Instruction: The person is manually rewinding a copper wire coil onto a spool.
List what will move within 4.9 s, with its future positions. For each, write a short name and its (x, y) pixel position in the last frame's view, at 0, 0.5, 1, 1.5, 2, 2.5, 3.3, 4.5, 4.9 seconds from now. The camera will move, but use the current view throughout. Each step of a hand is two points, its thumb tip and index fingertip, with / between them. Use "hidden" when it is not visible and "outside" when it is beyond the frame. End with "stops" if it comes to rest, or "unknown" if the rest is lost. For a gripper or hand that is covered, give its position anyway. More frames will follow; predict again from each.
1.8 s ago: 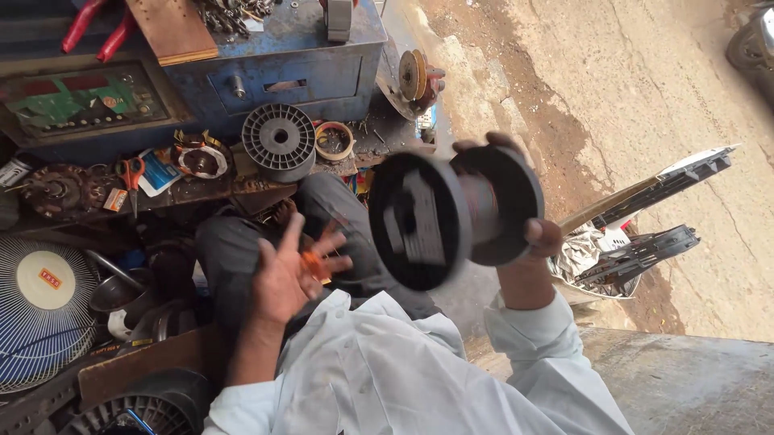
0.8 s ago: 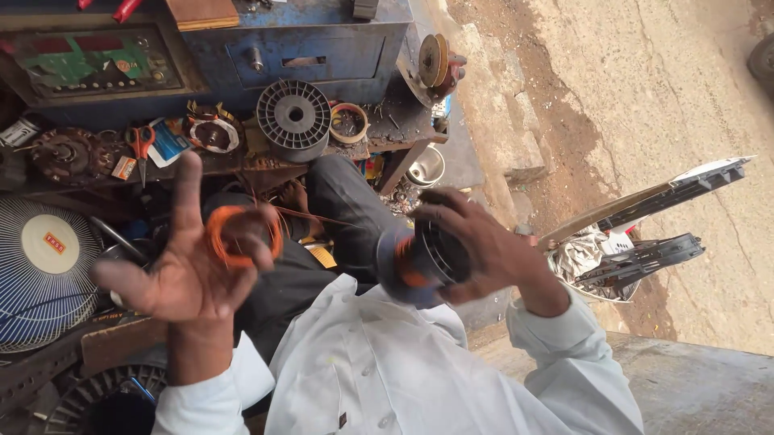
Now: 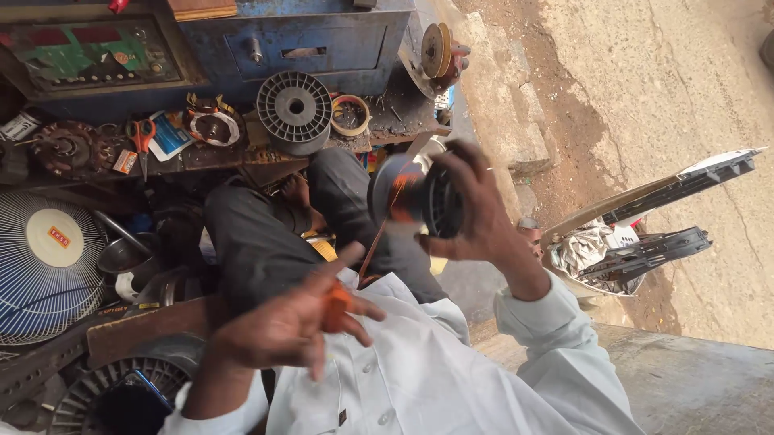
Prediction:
black spool with copper wire: (421, 199) (426, 281) (437, 206) (413, 164) (410, 268) (413, 177) (385, 263) (397, 214) (460, 121)
loose copper wire coil: (335, 307) (265, 206) (333, 244) (337, 298) (257, 186) (334, 263) (295, 201) (239, 261) (296, 273)
left hand: (312, 351)/(353, 248) (117, 223)/(225, 141) (256, 234)/(313, 193) (288, 330)/(359, 244) (115, 191)/(212, 129) (286, 256)/(351, 241) (314, 211)/(286, 160) (54, 302)/(176, 180) (260, 259)/(298, 216)
right hand: (421, 248)/(432, 160) (475, 309)/(423, 219) (478, 244)/(488, 125) (413, 211)/(440, 120) (460, 290)/(413, 200) (439, 222)/(487, 110) (438, 318)/(422, 214) (419, 244)/(404, 162) (491, 166)/(543, 76)

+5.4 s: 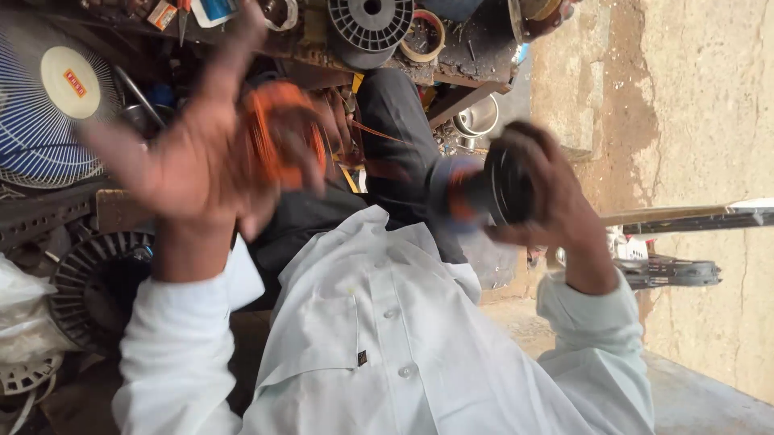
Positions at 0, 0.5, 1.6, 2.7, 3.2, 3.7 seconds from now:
black spool with copper wire: (481, 190) (543, 246) (559, 130) (501, 269) (557, 217) (564, 112)
loose copper wire coil: (284, 133) (345, 130) (380, 276) (341, 110) (370, 172) (328, 254)
left hand: (65, 130)/(257, 19) (238, 108)/(317, 74) (353, 301)/(410, 222) (210, 104)/(312, 38) (314, 139)/(363, 118) (210, 307)/(331, 196)
right hand: (484, 231)/(498, 139) (645, 292)/(589, 154) (548, 158)/(647, 105) (563, 313)/(516, 210) (678, 258)/(632, 117) (555, 135)/(651, 87)

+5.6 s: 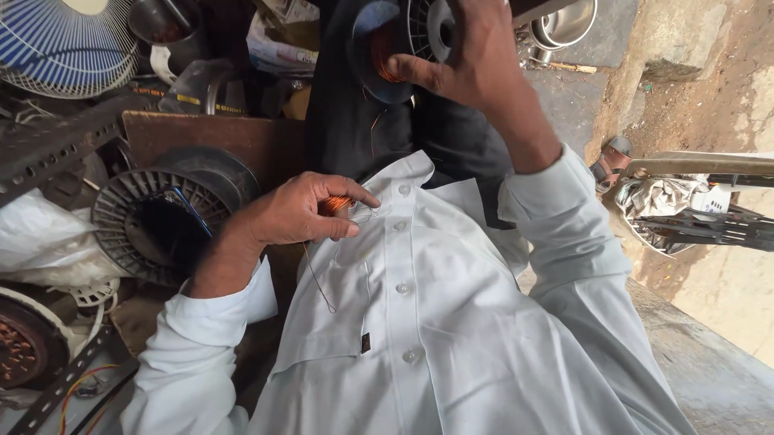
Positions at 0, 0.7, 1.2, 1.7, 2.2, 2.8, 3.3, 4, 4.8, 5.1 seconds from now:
black spool with copper wire: (405, 43) (411, 45) (411, 45) (436, 11) (726, 117) outside (599, 17) (502, 60) (523, 52) (642, 31)
loose copper wire coil: (335, 205) (312, 207) (254, 214) (267, 247) (323, 124) (380, 178) (394, 144) (365, 127) (369, 168) (310, 113)
left hand: (353, 235)/(373, 208) (329, 234)/(347, 211) (267, 242)/(275, 239) (276, 282)/(284, 277) (305, 109)/(319, 103) (377, 212)/(406, 157) (420, 180)/(422, 112) (396, 153)/(386, 90) (363, 190)/(379, 103) (332, 144)/(304, 52)
right hand: (401, 68)/outside (405, 118)/(406, 129) (421, 164)/(428, 164) (435, 52)/(459, 11) (601, 93)/(622, 6) (633, 43)/(752, 2) (564, 76)/(670, 30) (440, 122)/(541, 55) (477, 114)/(560, 44) (613, 94)/(669, 29)

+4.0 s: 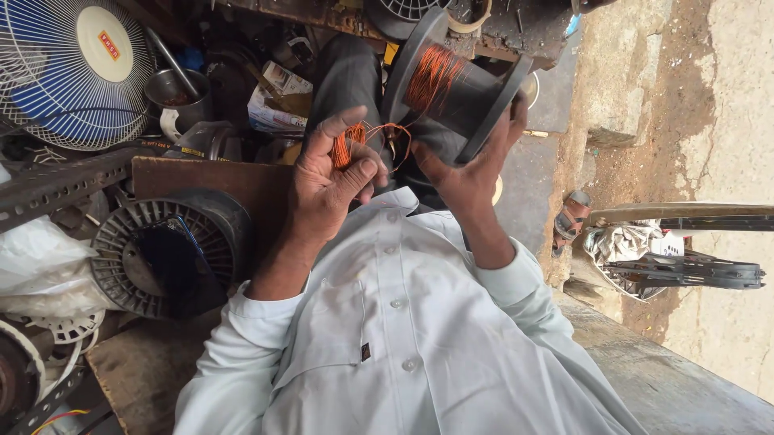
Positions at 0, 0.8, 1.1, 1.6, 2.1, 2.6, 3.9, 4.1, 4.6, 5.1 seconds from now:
black spool with copper wire: (457, 91) (474, 86) (557, 65) (487, 127) (606, 81) (633, 64) (646, 15) (639, 11) (374, 125) (388, 120)
loose copper wire coil: (347, 144) (351, 175) (300, 135) (272, 112) (274, 137) (292, 171) (213, 191) (255, 161) (158, 133) (234, 138)
left hand: (374, 165)/(364, 114) (345, 192)/(358, 123) (319, 159)/(296, 86) (273, 117)/(242, 56) (286, 167)/(278, 107) (305, 203)/(304, 127) (225, 219)/(230, 150) (257, 177)/(251, 112) (205, 147)/(133, 85) (266, 163)/(216, 89)
right hand: (411, 143)/(488, 87) (441, 136)/(504, 82) (543, 113)/(580, 67) (493, 157)/(513, 109) (642, 122)/(625, 66) (615, 104)/(665, 64) (631, 55)/(689, 33) (685, 39)/outside (380, 149)/(396, 114) (345, 113)/(334, 72)

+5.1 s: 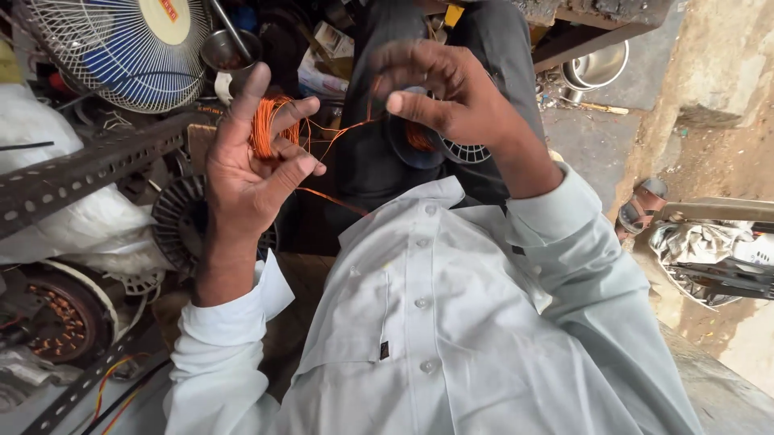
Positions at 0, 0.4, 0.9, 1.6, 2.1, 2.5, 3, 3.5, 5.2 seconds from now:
loose copper wire coil: (276, 127) (255, 113) (254, 123) (248, 113) (256, 132) (241, 114) (236, 111) (279, 195) hidden
left hand: (307, 154)/(261, 75) (290, 143)/(233, 64) (291, 158)/(234, 62) (292, 138)/(219, 54) (304, 147)/(251, 80) (280, 130)/(228, 66) (267, 121)/(216, 61) (279, 214)/(299, 157) unknown
right hand: (392, 105)/(382, 58) (369, 173)/(372, 160) (387, 94)/(377, 120) (359, 150)/(353, 131) (370, 109)/(361, 94) (364, 178)/(347, 158) (421, 159)/(411, 144) (516, 58)/(498, 66) (403, 204)/(392, 192)

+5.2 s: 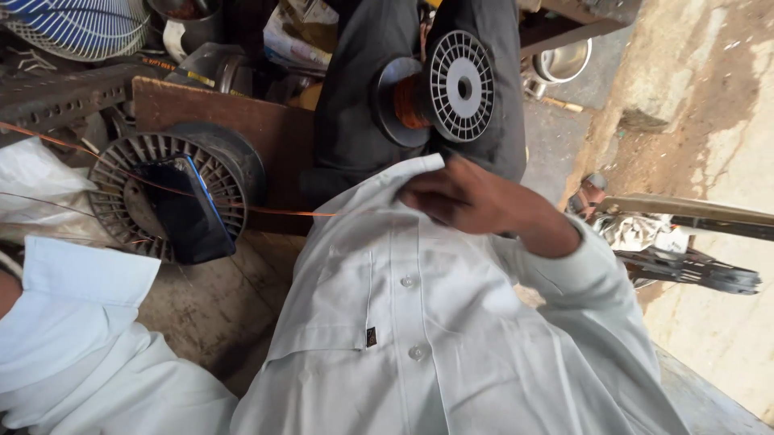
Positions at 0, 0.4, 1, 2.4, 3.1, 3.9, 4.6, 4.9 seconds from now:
black spool with copper wire: (432, 94) (432, 94) (432, 94) (432, 94) (419, 49) (399, 41) stops
loose copper wire coil: hidden (85, 136) (171, 135) (228, 157) (207, 102) (202, 93) (247, 94) (217, 61)
right hand: (416, 198)/(404, 184) (530, 201)/(509, 213) (494, 34)/(482, 48) (491, 55)/(497, 70) outside unknown

